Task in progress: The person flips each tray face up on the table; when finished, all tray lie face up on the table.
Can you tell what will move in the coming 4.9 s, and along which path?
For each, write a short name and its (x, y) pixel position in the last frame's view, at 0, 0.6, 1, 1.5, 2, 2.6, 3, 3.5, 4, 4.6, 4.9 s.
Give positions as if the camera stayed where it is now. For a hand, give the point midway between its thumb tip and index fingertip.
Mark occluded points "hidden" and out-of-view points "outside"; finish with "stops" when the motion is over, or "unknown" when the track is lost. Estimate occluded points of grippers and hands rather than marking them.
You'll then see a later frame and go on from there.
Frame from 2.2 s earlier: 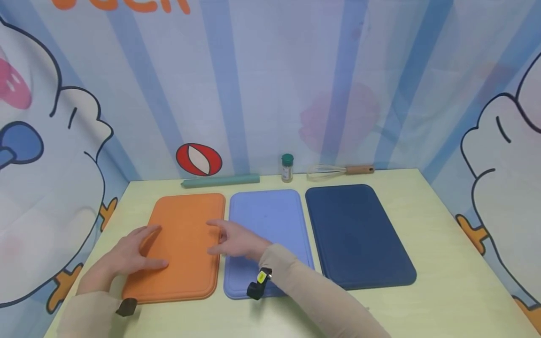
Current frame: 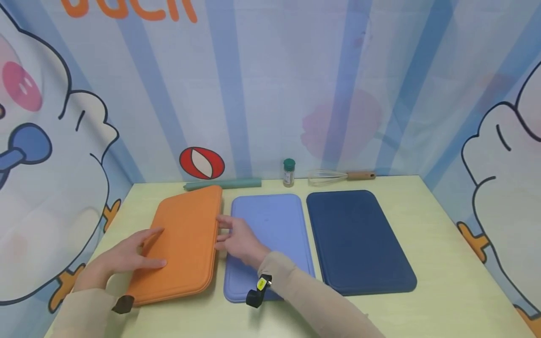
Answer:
orange tray: (182, 243) (182, 242) (183, 242) (181, 241) (180, 239) (182, 232) (182, 232) (179, 230) (174, 228) (167, 225) (163, 224)
left hand: (173, 239) (199, 232) (217, 237) (217, 240) (211, 234) (213, 231) (212, 233) (207, 229) (199, 222) (187, 212) (181, 209)
right hand: (219, 226) (219, 223) (216, 222) (214, 221) (212, 217) (210, 212) (210, 213) (206, 209) (206, 208) (212, 216) (212, 219)

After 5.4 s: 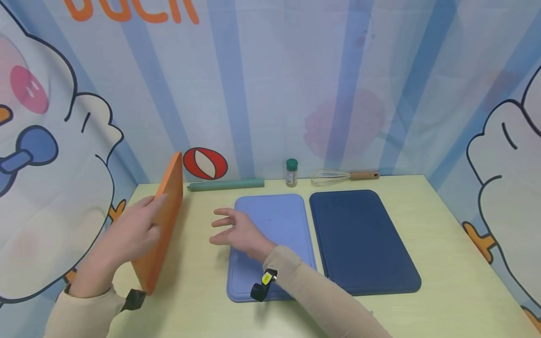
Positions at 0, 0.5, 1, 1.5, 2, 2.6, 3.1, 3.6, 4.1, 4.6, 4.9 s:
orange tray: (161, 223) (158, 223) (167, 224) (172, 224) (174, 221) (175, 221) (178, 224) (180, 228) (180, 233) stops
left hand: (172, 205) (158, 200) (149, 201) (147, 206) (142, 211) (144, 216) (149, 221) (152, 230) (153, 236) stops
right hand: (215, 220) (215, 222) (215, 223) (218, 227) (215, 232) (218, 233) (220, 231) (222, 231) (221, 236) (220, 240) (223, 240)

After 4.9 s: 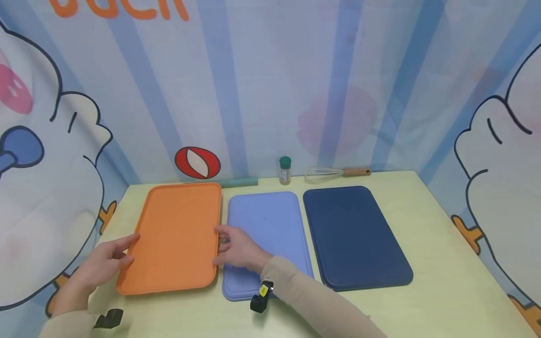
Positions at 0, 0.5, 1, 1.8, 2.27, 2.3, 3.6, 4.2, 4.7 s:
left hand: (148, 240) (150, 243) (150, 247) (148, 248) (149, 249) (149, 249) (158, 241) (189, 233) (217, 239)
right hand: (217, 240) (219, 243) (218, 246) (215, 252) (217, 258) (217, 259) (227, 237) (250, 227) (270, 221)

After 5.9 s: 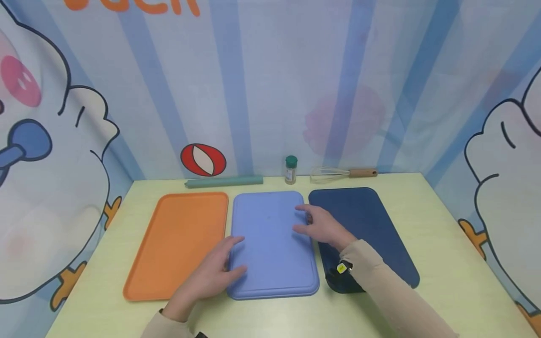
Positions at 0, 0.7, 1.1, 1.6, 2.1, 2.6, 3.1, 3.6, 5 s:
right hand: (292, 213) (292, 215) (291, 215) (290, 213) (289, 213) (288, 213) (289, 211) (291, 208) (301, 207)

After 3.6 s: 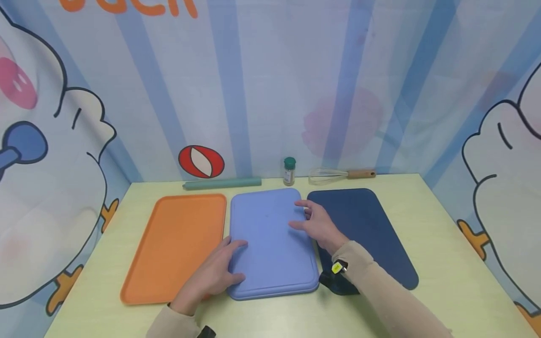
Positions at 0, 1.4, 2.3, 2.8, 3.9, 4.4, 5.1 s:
left hand: (248, 252) (247, 252) (247, 250) (248, 251) (248, 252) (254, 242) (272, 224)
right hand: (290, 209) (300, 208) (303, 204) (303, 199) (301, 194) (300, 192) (294, 188)

